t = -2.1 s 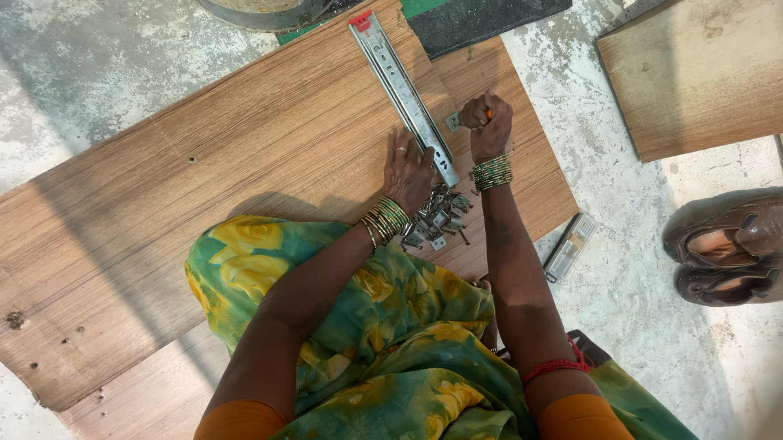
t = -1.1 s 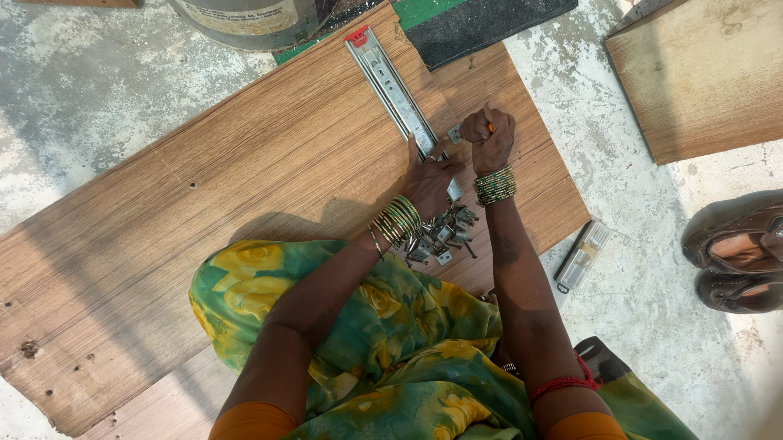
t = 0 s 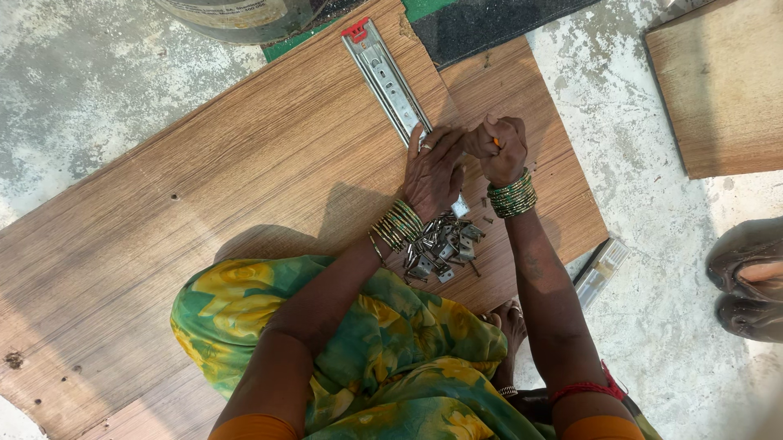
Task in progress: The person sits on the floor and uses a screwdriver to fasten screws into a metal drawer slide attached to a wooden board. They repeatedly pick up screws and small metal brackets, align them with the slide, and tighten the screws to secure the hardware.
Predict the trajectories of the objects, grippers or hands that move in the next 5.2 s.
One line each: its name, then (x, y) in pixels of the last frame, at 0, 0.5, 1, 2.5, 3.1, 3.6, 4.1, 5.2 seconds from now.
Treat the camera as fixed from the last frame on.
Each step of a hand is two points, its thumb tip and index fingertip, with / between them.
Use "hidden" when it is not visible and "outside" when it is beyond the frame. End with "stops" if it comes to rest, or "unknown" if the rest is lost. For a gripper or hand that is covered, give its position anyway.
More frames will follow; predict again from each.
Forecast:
left hand: (459, 169)/(466, 137) (457, 171)/(464, 139) (457, 165)/(463, 144) (464, 158)/(466, 157) (466, 159)/(468, 155) (464, 159)/(465, 156) (465, 157)/(472, 152) (464, 156)/(471, 153)
right hand: (496, 115)/(503, 150) (498, 110)/(502, 146) (519, 106)/(504, 140) (486, 119)/(494, 153) (512, 120)/(486, 151) (500, 122)/(512, 155) (504, 126)/(490, 128) (509, 130)/(484, 143)

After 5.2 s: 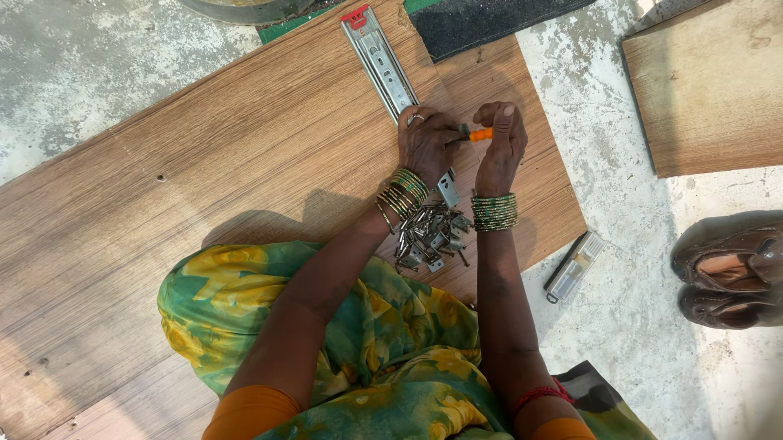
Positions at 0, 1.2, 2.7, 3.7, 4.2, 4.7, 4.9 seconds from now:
orange-handled screwdriver: (481, 134) (482, 136) (494, 127) (501, 125) (485, 128) (495, 129) (493, 132)
left hand: (458, 142)/(466, 139) (465, 143)/(462, 140) (463, 147)/(463, 135) (461, 141)/(465, 137) (414, 180)/(423, 168) (429, 168)/(428, 156) (433, 162)/(431, 150)
right hand: (508, 111)/(481, 126) (509, 104)/(487, 139) (507, 95)/(512, 137) (521, 93)/(514, 135) (472, 120)/(490, 138) (476, 140)/(498, 145) (474, 143)/(493, 141)

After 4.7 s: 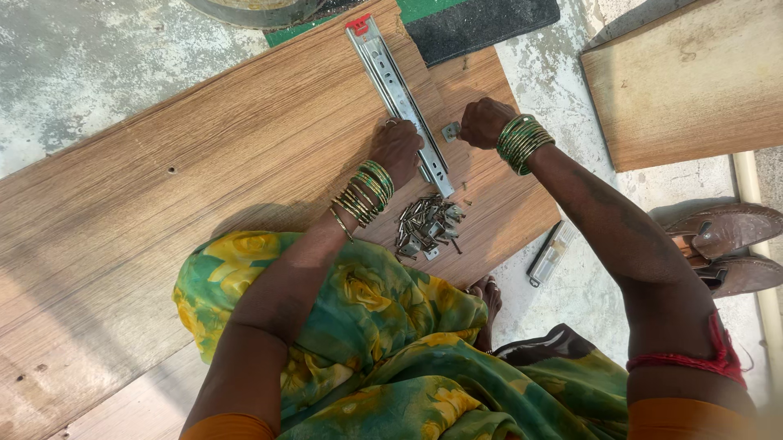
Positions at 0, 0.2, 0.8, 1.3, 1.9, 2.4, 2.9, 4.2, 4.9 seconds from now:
left hand: (418, 162)/(418, 151) (423, 156)/(421, 144) (421, 143)/(421, 131) (424, 140)/(424, 128) (419, 144)/(424, 136) (420, 141)/(424, 134) (423, 141)/(426, 135) (440, 159)/(448, 136) (439, 158)/(445, 135)
right hand: (458, 137)/(478, 141) (458, 138)/(474, 137) (463, 128)/(477, 145) (464, 136)/(473, 135) (459, 135)/(467, 141) (462, 143)/(478, 143) (463, 142)/(477, 141) (457, 134)/(485, 151) (471, 150)/(485, 144)

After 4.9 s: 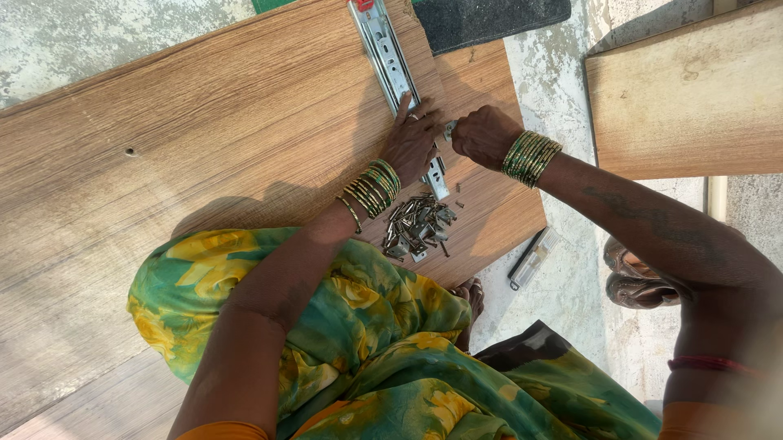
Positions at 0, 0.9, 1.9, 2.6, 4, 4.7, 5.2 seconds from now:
left hand: (433, 152)/(442, 128) (433, 151)/(439, 131) (432, 151)/(437, 133) (435, 153)/(441, 135) (447, 140)/(454, 134) (455, 136)/(459, 129) (444, 132)/(454, 129)
right hand: (467, 146)/(482, 142) (465, 139)/(477, 133) (469, 139)/(477, 135) (465, 136)/(475, 140) (462, 133)/(459, 118) (452, 135)/(467, 113) (499, 122)/(486, 120)

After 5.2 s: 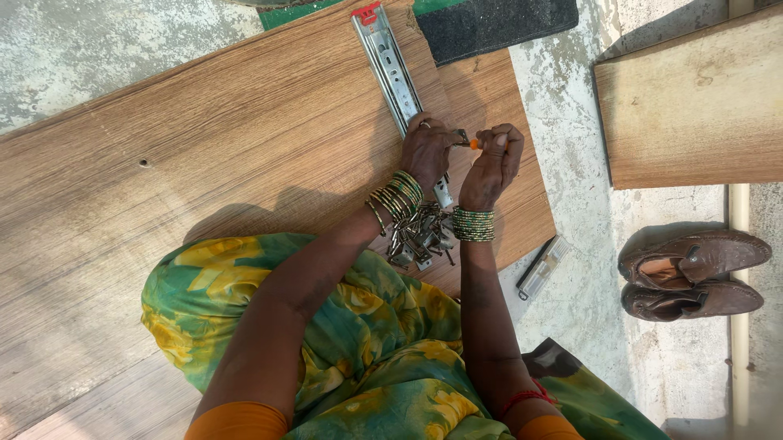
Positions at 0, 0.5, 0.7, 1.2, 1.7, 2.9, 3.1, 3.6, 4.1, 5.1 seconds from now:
orange-handled screwdriver: (478, 144) (492, 141) (490, 137) (495, 139) (482, 135) (497, 155) (490, 167) (485, 166) stops
left hand: (452, 143)/(462, 140) (397, 178)/(409, 173) (413, 171)/(422, 157) (449, 142)/(455, 139) (449, 138)/(455, 137) (445, 134)/(454, 133) (446, 134)/(448, 133) (441, 133)/(443, 130) (445, 136)/(443, 126) (447, 128)/(448, 126)
right hand: (503, 134)/(491, 131) (520, 110)/(493, 117) (510, 100)/(480, 111) (517, 101)/(494, 97) (507, 112)/(483, 116) (536, 126)/(514, 142) (540, 141)/(521, 152) (518, 138)/(502, 142) (510, 136)/(496, 141) (510, 135)/(495, 142)

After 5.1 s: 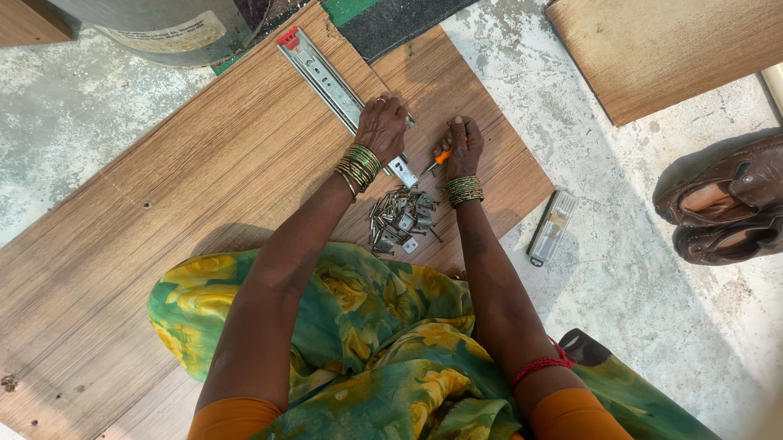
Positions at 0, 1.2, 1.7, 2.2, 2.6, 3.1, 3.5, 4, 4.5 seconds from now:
orange-handled screwdriver: (442, 156) (434, 165) (446, 159) (420, 134) (416, 133) stops
left hand: (397, 126)/(397, 123) (362, 171)/(364, 166) (368, 171)/(364, 139) (370, 170)/(371, 142) (374, 169)/(372, 144) (376, 168)/(374, 143) (375, 167)/(375, 142) (374, 171)/(373, 147) (380, 140)/(386, 133)
right hand: (458, 116)/(449, 126) (430, 151)/(433, 144) (434, 161)/(443, 163) (403, 130)/(410, 141) (401, 130)/(410, 142) (398, 127)/(410, 141) (403, 133)/(431, 126) (403, 139)/(424, 132) (402, 137)/(417, 130)

